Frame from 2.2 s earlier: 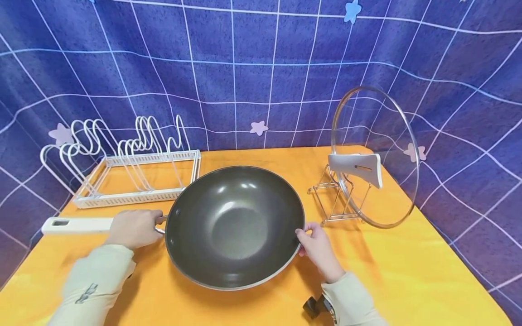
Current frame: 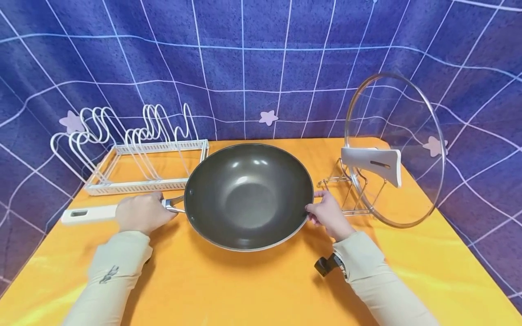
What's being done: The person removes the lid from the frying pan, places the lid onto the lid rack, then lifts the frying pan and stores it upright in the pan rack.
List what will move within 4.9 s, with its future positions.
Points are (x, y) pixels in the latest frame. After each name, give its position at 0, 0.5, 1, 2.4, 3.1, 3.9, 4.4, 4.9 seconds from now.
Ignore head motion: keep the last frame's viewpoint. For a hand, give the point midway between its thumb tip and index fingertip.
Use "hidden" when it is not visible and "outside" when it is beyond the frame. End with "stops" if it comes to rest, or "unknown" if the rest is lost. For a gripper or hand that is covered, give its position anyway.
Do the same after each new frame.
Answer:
white frying pan with dark interior: (245, 197) (249, 180) (251, 171) (250, 169) stops
left hand: (158, 208) (167, 200) (172, 191) (131, 225) (158, 252) (168, 255) (184, 267) (207, 272)
right hand: (302, 202) (293, 198) (293, 190) (290, 185) (277, 192) (205, 226) (195, 224) (203, 223)

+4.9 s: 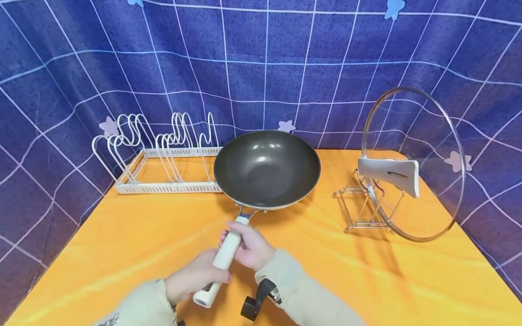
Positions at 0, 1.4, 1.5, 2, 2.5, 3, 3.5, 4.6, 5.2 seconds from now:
white frying pan with dark interior: (266, 172) (268, 171) (267, 169) (270, 156) (272, 141) (272, 135) (268, 129) (254, 104) (272, 96)
left hand: (224, 270) (246, 271) (246, 272) (251, 265) (254, 263) (260, 259) (260, 255) (262, 268) (256, 253)
right hand: (222, 223) (229, 234) (229, 233) (234, 224) (238, 216) (239, 218) (241, 219) (240, 223) (237, 205)

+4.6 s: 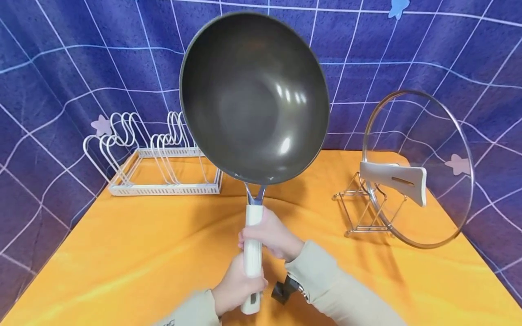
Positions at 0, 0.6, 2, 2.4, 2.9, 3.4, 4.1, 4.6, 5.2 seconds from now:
white frying pan with dark interior: (254, 104) (273, 96) (263, 80) (261, 77) (245, 79) (242, 76) (241, 69) (216, 73) (214, 75)
left hand: (262, 275) (254, 259) (254, 245) (249, 235) (248, 235) (232, 230) (232, 220) (226, 233) (204, 230)
right hand: (238, 229) (236, 210) (233, 195) (227, 192) (225, 196) (216, 198) (215, 195) (205, 205) (190, 206)

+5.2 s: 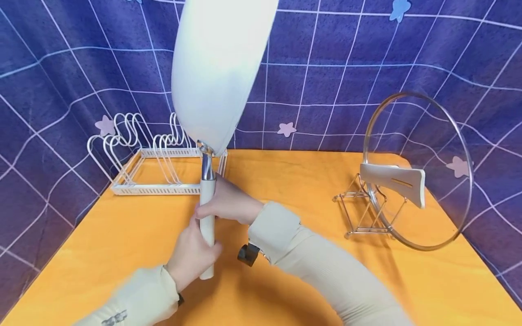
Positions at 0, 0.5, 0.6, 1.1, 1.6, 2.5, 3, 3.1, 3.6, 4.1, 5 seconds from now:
white frying pan with dark interior: (216, 77) (213, 77) (218, 76) (204, 73) (201, 78) (197, 80) (203, 85) (202, 87) (192, 81) (192, 86) (198, 99)
left hand: (205, 229) (191, 226) (190, 224) (185, 227) (185, 229) (188, 230) (188, 233) (188, 233) (188, 233) (188, 234) (190, 238)
right hand: (192, 206) (180, 202) (179, 202) (171, 201) (171, 203) (175, 205) (177, 209) (177, 210) stops

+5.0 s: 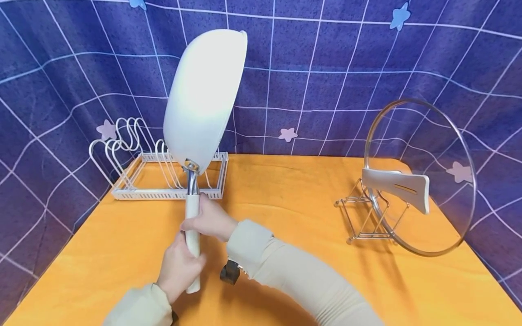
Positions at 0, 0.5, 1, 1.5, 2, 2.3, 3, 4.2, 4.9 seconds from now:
white frying pan with dark interior: (201, 104) (204, 112) (199, 112) (198, 115) (197, 121) (188, 121) (194, 132) (195, 138) (197, 139)
left hand: (191, 243) (196, 244) (196, 244) (197, 247) (197, 251) (199, 252) (196, 257) stops
right hand: (178, 218) (183, 219) (183, 219) (183, 222) (181, 224) (182, 226) (181, 232) stops

